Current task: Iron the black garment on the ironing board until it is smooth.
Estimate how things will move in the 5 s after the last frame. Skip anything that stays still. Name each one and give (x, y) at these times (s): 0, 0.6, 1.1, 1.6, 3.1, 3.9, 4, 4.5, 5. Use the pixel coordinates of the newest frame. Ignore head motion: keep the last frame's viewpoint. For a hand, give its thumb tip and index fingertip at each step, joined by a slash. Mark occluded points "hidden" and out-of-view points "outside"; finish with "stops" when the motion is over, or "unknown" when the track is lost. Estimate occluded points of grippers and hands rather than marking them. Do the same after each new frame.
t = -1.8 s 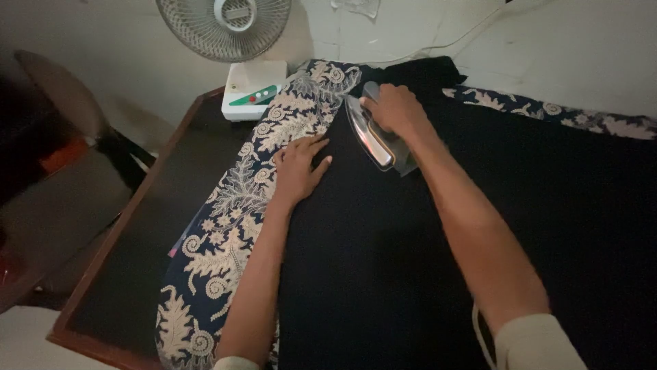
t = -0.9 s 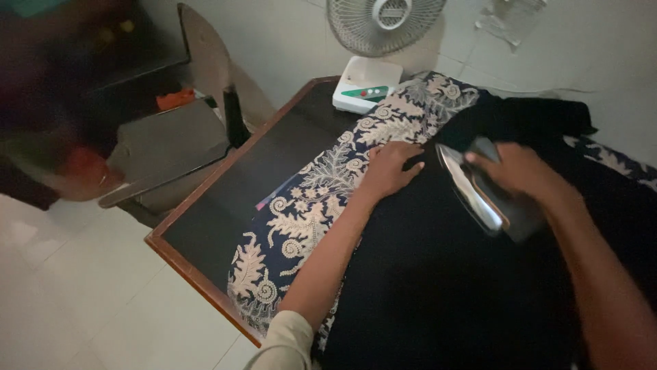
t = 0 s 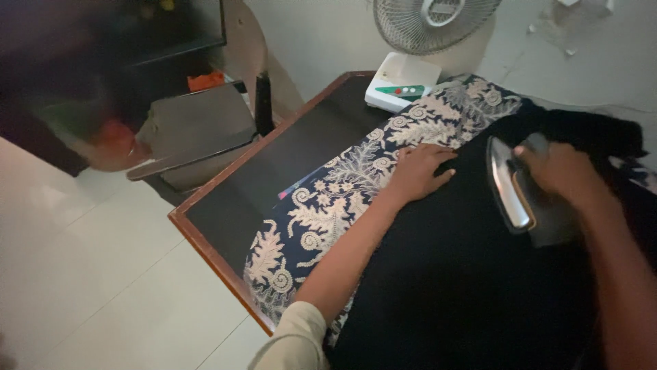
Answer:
chrome and gray clothes iron: (525, 187) (548, 257) (525, 196) (591, 306) (647, 267) (636, 247) (642, 247) (642, 297) outside
left hand: (453, 172)/(456, 154) (459, 175)/(458, 163) (455, 173)/(459, 162) (467, 188)/(465, 165) (584, 177)/(605, 166) (591, 170)/(598, 160) (592, 172)/(591, 161) (575, 253)/(565, 220) (550, 240)/(555, 225)
right hand: (520, 147)/(531, 171) (543, 225)/(557, 228) (522, 159)/(536, 168) (580, 273)/(601, 285) (652, 226)/outside (645, 208)/outside (652, 209)/outside (653, 255)/outside outside

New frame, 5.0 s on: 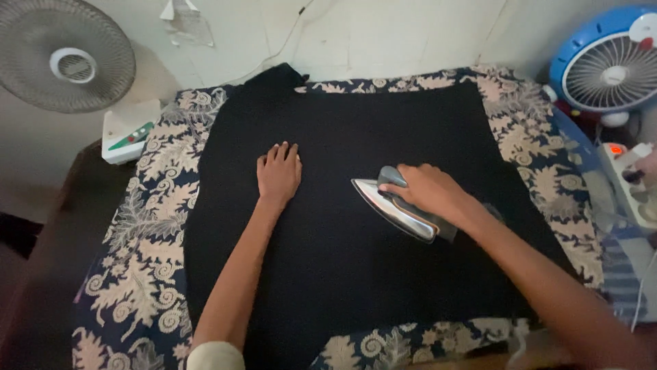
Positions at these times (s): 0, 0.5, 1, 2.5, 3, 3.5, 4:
chrome and gray clothes iron: (406, 208) (381, 139) (374, 122) (416, 181) (418, 128) (420, 153) (406, 147)
left hand: (297, 159)/(296, 147) (326, 132)/(321, 104) (326, 121)/(314, 99) (332, 119)/(329, 116) (331, 123)/(331, 118) (338, 128)/(328, 114) (332, 135)/(309, 113)
right hand: (382, 187)/(399, 181) (361, 115)/(380, 115) (357, 96)/(376, 97) (398, 165)/(414, 166) (410, 103)/(425, 105) (401, 137)/(416, 140) (388, 131)/(403, 132)

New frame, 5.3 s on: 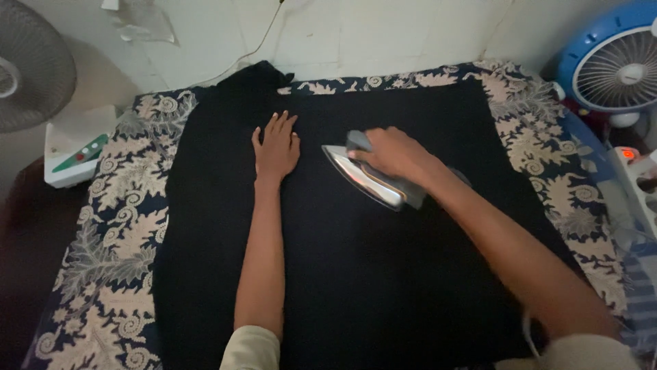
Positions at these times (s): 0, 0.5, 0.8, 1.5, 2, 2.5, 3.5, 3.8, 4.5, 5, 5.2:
chrome and gray clothes iron: (373, 175) (439, 131) (439, 163) (396, 150) (414, 125) (461, 168) (490, 188) (501, 188) (518, 183) (503, 162) (494, 125)
left hand: (293, 135)/(296, 118) (295, 135)/(298, 119) (294, 134)/(298, 119) (327, 139)/(311, 119) stops
right hand: (350, 157)/(367, 154) (427, 100)/(448, 103) (412, 141)/(435, 143) (381, 127)/(396, 128) (399, 103)/(414, 104) (441, 144)/(467, 149) (473, 163)/(501, 169) (488, 161)/(513, 167) (509, 152)/(533, 171) (498, 130)/(522, 140) (491, 93)/(509, 103)

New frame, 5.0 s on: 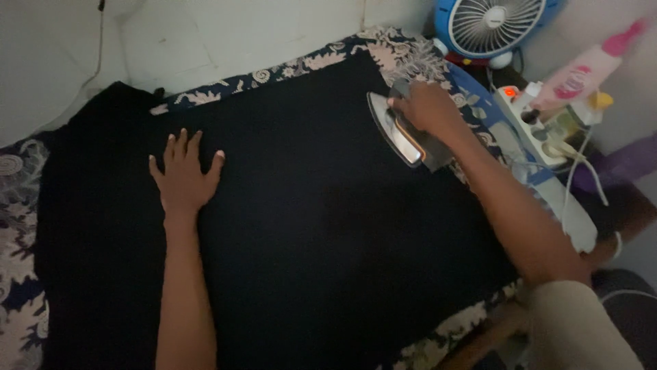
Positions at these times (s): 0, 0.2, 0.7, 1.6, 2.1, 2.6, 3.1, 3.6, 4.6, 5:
chrome and gray clothes iron: (404, 128) (391, 93) (396, 129) (385, 81) (414, 146) (394, 94) (412, 134) (410, 136) (397, 157) (367, 103)
right hand: (391, 99)/(415, 104) (379, 62)/(398, 68) (375, 105)/(402, 104) (374, 53)/(386, 62) (396, 117)/(424, 127) (384, 63)/(402, 64) (395, 107)/(411, 105) (394, 111)/(415, 113) (377, 133)/(402, 133) (352, 75)/(372, 78)

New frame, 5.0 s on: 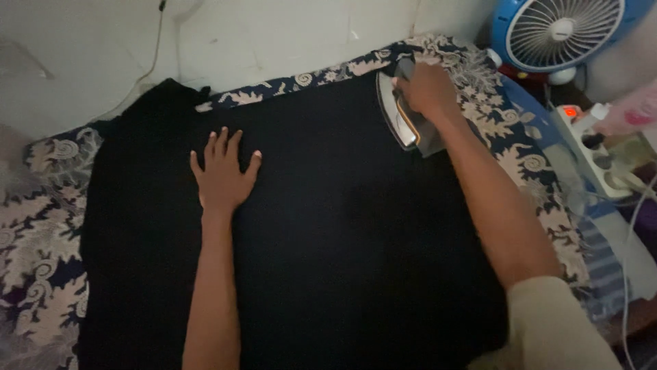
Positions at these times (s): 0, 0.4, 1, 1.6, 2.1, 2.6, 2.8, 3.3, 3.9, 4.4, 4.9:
chrome and gray clothes iron: (408, 111) (398, 105) (391, 138) (376, 141) (368, 144) (357, 130) (374, 184) (355, 134) (357, 181) (338, 148) (335, 157)
left hand: (257, 153)/(239, 135) (259, 151)/(241, 134) (258, 152)/(240, 134) (261, 152)/(244, 134) (258, 152)/(240, 135) (260, 151)/(242, 133) (258, 153)/(234, 139) (173, 246)/(146, 222) (168, 244)/(145, 219) (170, 244)/(145, 220) (169, 242)/(140, 214)
right hand: (394, 81)/(415, 85) (385, 78)/(404, 83) (374, 112)/(393, 112) (343, 119)/(370, 116) (352, 119)/(371, 117) (338, 107)/(356, 107) (348, 166)/(368, 159) (340, 107)/(358, 103) (327, 162)/(354, 158) (316, 126)/(339, 123) (306, 139)/(336, 134)

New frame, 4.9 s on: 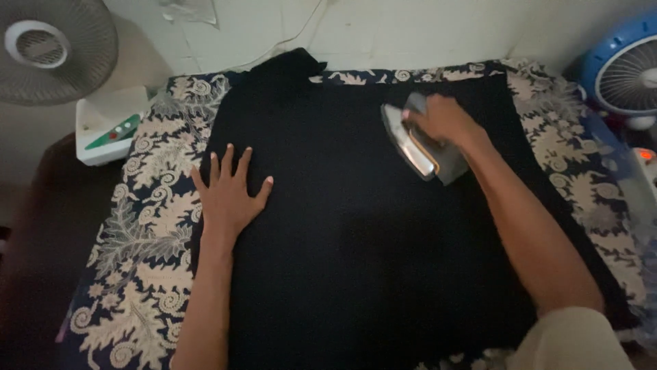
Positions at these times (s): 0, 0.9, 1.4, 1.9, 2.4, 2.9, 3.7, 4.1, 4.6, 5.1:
chrome and gray clothes iron: (420, 141) (394, 113) (399, 174) (376, 112) (381, 178) (354, 112) (361, 182) (338, 140) (355, 203) (273, 151)
left hand: (269, 178)/(249, 150) (270, 178)/(261, 156) (267, 179)/(260, 157) (267, 179)/(259, 154) (267, 177)/(257, 155) (270, 179)/(238, 156) (246, 172)/(227, 156) (235, 172)/(211, 154) (206, 174)/(198, 176) (202, 169)/(196, 171)
right hand: (401, 119)/(424, 122) (382, 85)/(401, 85) (384, 148)/(404, 151) (366, 83)/(379, 90) (361, 156)/(382, 154) (345, 81)/(360, 81) (343, 163)/(358, 148) (318, 116)/(336, 112) (329, 193)/(350, 178) (246, 136)/(267, 126)

